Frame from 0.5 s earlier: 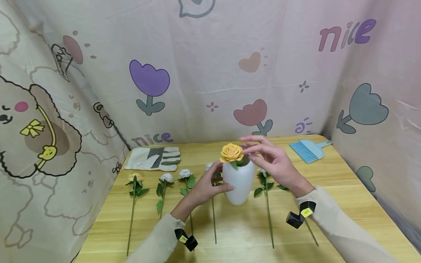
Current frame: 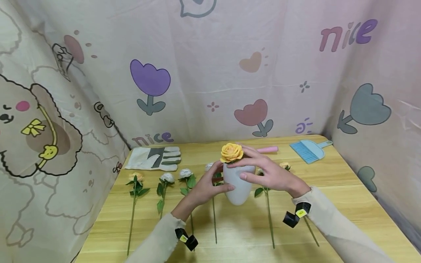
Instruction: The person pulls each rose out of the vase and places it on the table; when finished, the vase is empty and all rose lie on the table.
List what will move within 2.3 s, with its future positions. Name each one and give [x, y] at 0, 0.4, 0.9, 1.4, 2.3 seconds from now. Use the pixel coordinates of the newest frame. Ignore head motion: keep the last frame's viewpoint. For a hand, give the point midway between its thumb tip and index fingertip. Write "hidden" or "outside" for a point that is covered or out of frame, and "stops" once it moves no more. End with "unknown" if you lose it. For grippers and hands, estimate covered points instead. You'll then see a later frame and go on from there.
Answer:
yellow rose: [232, 153] [242, 139] [255, 119] [330, 83] [323, 171]
right hand: [232, 173] [237, 155] [250, 136] [321, 92] [320, 171]

